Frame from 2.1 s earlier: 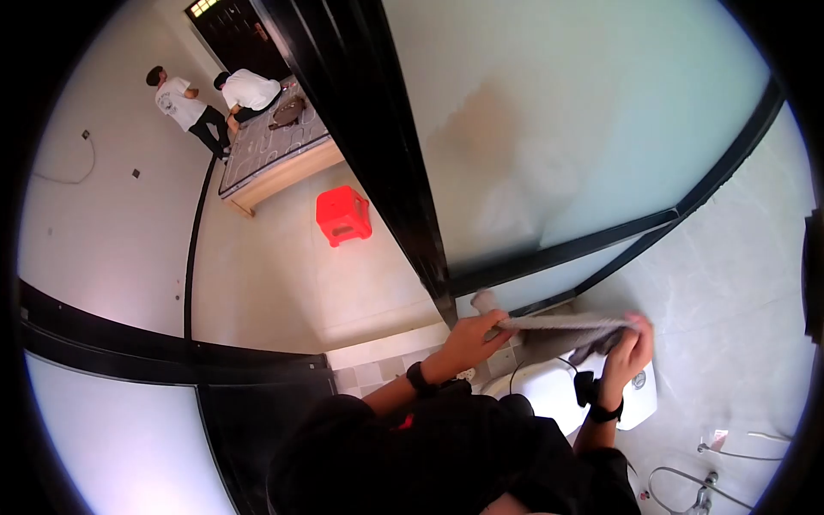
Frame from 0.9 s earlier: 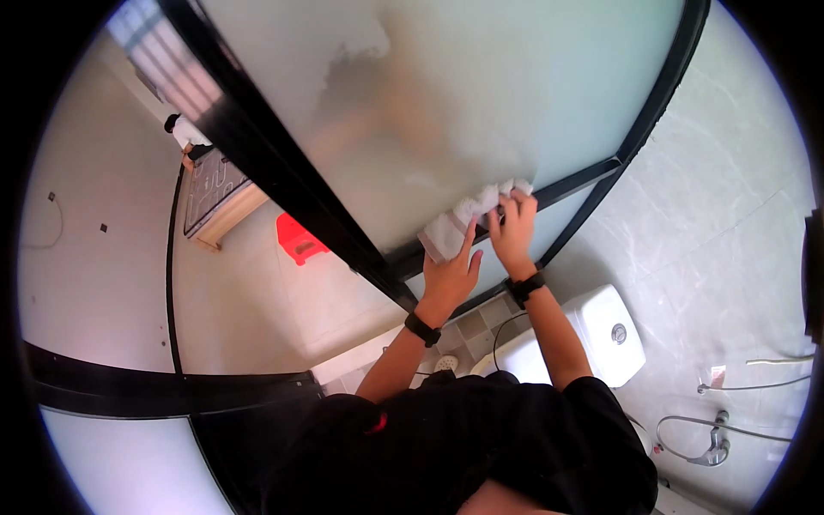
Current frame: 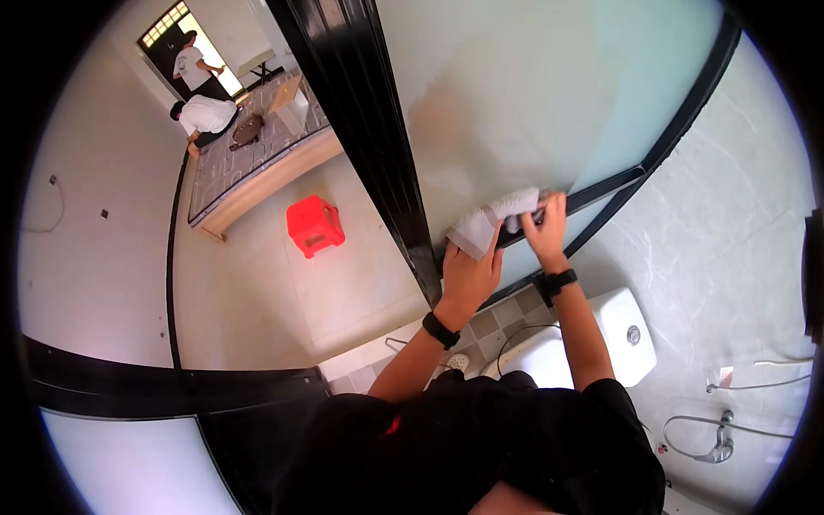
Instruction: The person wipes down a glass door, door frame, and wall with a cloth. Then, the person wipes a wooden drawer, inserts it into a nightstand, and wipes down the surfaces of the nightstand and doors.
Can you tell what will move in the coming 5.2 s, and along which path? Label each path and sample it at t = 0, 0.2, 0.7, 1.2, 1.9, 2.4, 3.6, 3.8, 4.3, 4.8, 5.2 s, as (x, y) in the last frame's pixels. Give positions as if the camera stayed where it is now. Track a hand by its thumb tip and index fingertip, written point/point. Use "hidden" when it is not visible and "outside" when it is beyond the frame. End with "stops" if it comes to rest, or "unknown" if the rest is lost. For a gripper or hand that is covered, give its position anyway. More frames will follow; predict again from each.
gray cleaning cloth: (496, 215) (490, 232) (429, 94) (453, 260) (399, 259) (416, 255) (423, 380) (419, 374) (417, 235) (413, 272) (402, 239)
left hand: (499, 251)/(498, 220) (503, 256)/(495, 221) (510, 163)/(438, 101) (480, 307)/(466, 271) (397, 272)/(361, 236) (405, 271)/(394, 247) (406, 376)/(403, 361) (407, 365)/(406, 348) (402, 252)/(402, 239) (413, 265)/(413, 255) (386, 254)/(385, 256)
right hand: (520, 211)/(534, 206) (516, 216)/(524, 204) (436, 59)/(444, 31) (448, 257)/(450, 245) (394, 265)/(400, 231) (417, 272)/(405, 252) (427, 395)/(436, 374) (442, 386)/(456, 364) (431, 269)/(443, 237) (413, 316)/(407, 298) (391, 253)/(385, 242)

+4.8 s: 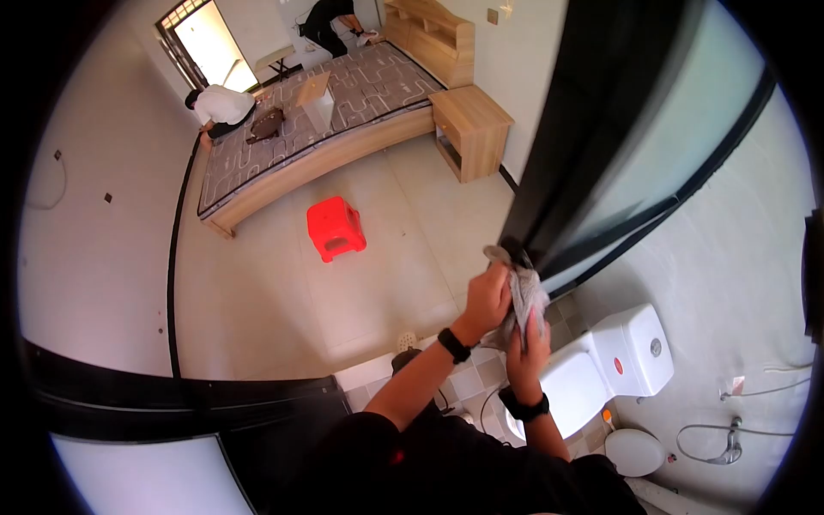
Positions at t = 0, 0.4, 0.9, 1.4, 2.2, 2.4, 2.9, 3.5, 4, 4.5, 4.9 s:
gray cleaning cloth: (521, 294) (487, 256) (416, 240) (338, 233) (220, 272) (198, 271) (156, 265) (124, 217) (111, 197) (139, 155) (155, 132)
left hand: (517, 287)/(516, 276) (463, 270)/(460, 272) (384, 240)/(381, 249) (328, 232)/(329, 227) (204, 264)/(202, 274) (184, 269)/(189, 275) (154, 266)/(154, 274) (121, 224)/(120, 221) (115, 195)/(114, 191) (139, 157)/(139, 154) (154, 136)/(155, 132)
right hand: (518, 339)/(526, 321) (480, 271)/(475, 258) (421, 234)/(433, 212) (380, 265)/(384, 259) (235, 276)/(237, 281) (201, 266)/(207, 270) (155, 259)/(162, 258) (127, 212)/(126, 213) (116, 190)/(114, 190) (143, 152)/(143, 151) (157, 129)/(157, 128)

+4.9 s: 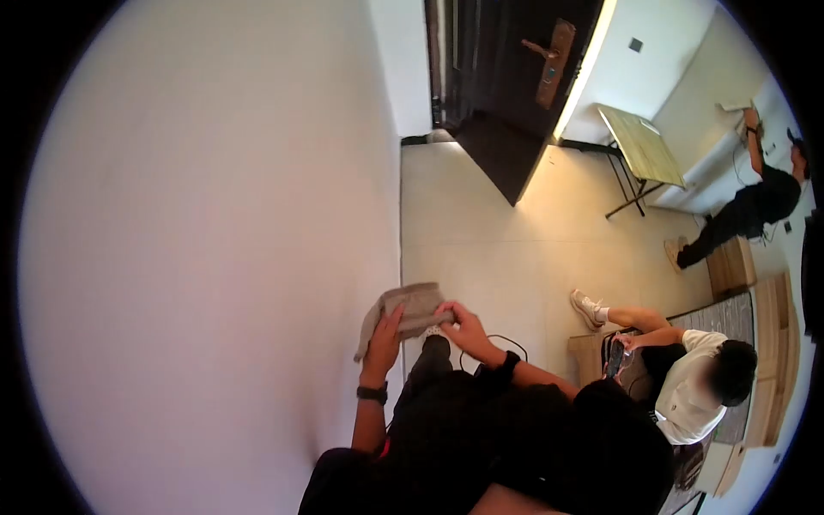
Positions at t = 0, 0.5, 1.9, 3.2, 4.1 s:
gray cleaning cloth: (407, 309) (550, 67) (585, 36) (586, 48) (574, 115)
dark brown door with copper handle: (511, 77) (511, 77) (553, 7) stops
left hand: (401, 328)/(402, 303) (537, 74)/(537, 60) (580, 36)/(578, 36) (572, 48)/(577, 46) (583, 121)/(592, 131)
right hand: (443, 323)/(439, 311) (562, 75)/(567, 71) (586, 36)/(588, 34) (582, 53)/(583, 54) (574, 104)/(577, 111)

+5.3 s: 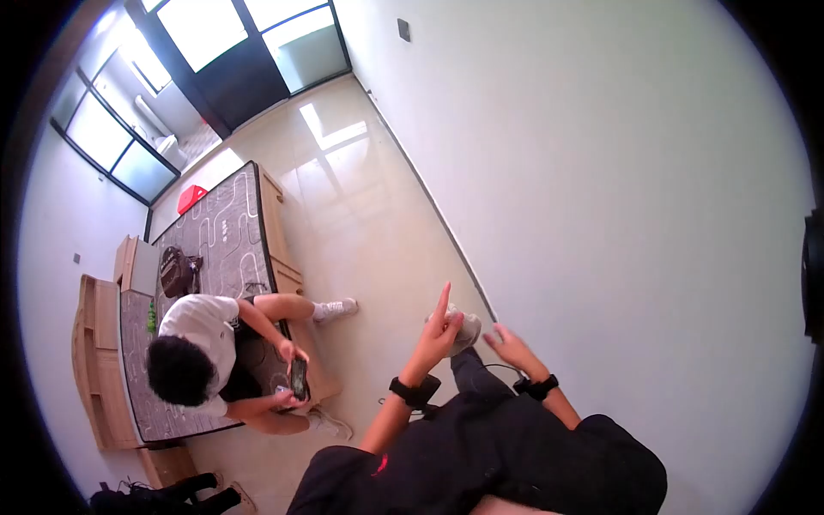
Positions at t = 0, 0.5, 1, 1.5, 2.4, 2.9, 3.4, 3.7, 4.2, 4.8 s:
gray cleaning cloth: (462, 330) (384, 155) (405, 29) (299, 59) (218, 95) (176, 129) (144, 170) (132, 206) (115, 248) (129, 260)
left hand: (460, 318)/(445, 287) (369, 151)/(369, 141) (398, 54)/(397, 53) (295, 66)/(290, 62) (212, 96)/(210, 105) (181, 128)/(180, 133) (147, 170)/(146, 173) (134, 206)/(134, 208) (119, 238)/(119, 240) (129, 247)/(130, 251)
right hand: (475, 344)/(479, 329) (396, 154)/(404, 143) (398, 40)/(396, 32) (304, 59)/(305, 56) (217, 93)/(215, 97) (176, 124)/(174, 126) (141, 166)/(141, 169) (130, 203)/(131, 206) (114, 245)/(113, 248) (129, 254)/(132, 261)

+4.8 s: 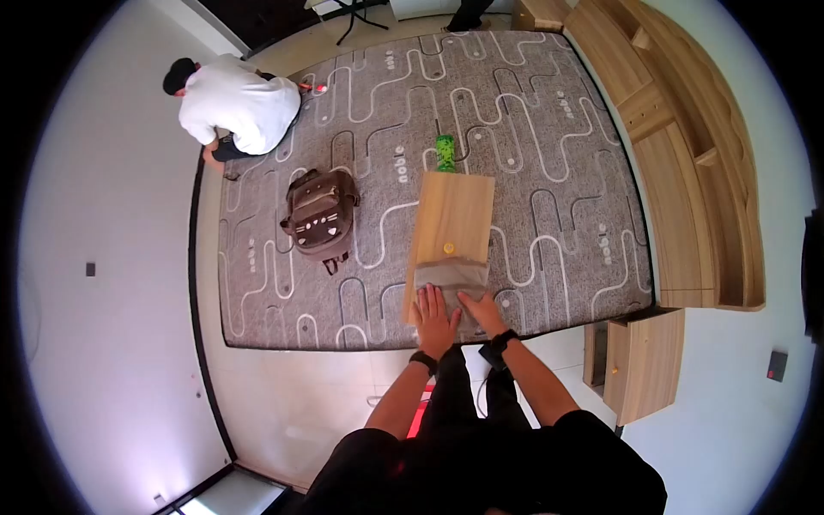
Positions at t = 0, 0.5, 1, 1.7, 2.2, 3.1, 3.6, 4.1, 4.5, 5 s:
gray cleaning cloth: (452, 279) (444, 289) (492, 300) (533, 292) (537, 258) (546, 255) (543, 271) (551, 264) (558, 262) (526, 296)
wooden drawer: (451, 242) (440, 240) (483, 253) (506, 254) stops
left hand: (455, 319)/(434, 296) (451, 311)/(428, 285) (502, 293)/(506, 293) (504, 302)/(498, 286) (461, 267)/(480, 258) (506, 252)/(519, 219) (503, 275)/(515, 262) (508, 301)/(513, 272) (509, 249)/(514, 239) (477, 321)/(476, 317)
right hand: (457, 298)/(469, 288) (455, 278)/(459, 276) (503, 299)/(510, 294) (552, 283)/(551, 273) (596, 226)/(587, 222) (538, 248)/(539, 247) (589, 261)/(589, 258) (600, 268)/(597, 261) (604, 241)/(604, 237) (561, 319)/(560, 309)

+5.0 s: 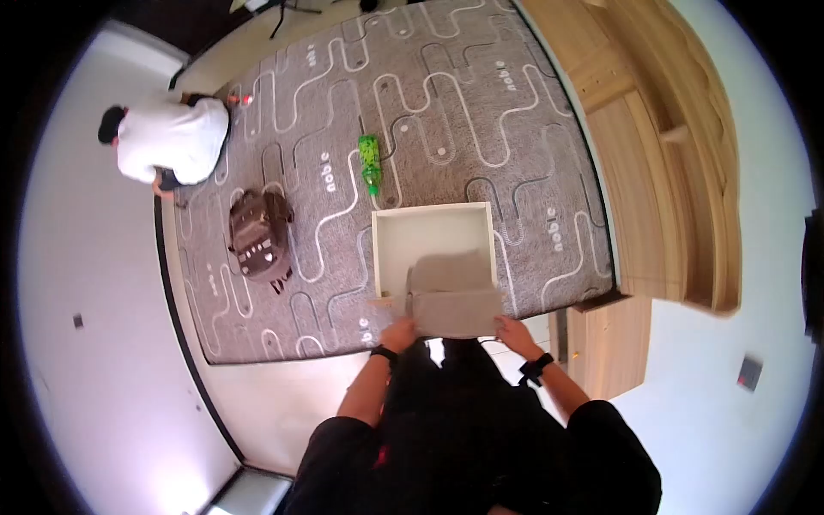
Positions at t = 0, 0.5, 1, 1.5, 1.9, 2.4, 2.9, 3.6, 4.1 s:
gray cleaning cloth: (455, 299) (436, 281) (430, 316) (428, 344) (431, 349) (428, 335) (413, 337) (401, 361) (393, 358)
wooden drawer: (434, 254) (430, 243) (425, 281) (425, 307) (428, 313) (428, 302) (420, 317) (395, 336) (401, 348)
left hand: (406, 326)/(405, 321) (417, 301)/(417, 295) (403, 323)/(405, 320) (391, 338)/(398, 324) (388, 345)/(398, 320) (406, 337)/(406, 324) (408, 337)/(400, 329) (408, 339)/(396, 331) (370, 335)/(376, 329)
right hand: (491, 323)/(493, 310) (453, 297)/(450, 287) (448, 323)/(448, 319) (428, 368)/(429, 359) (435, 381)/(434, 369) (447, 364)/(454, 348) (430, 337)/(436, 337) (420, 341)/(426, 336) (402, 461)/(398, 469)

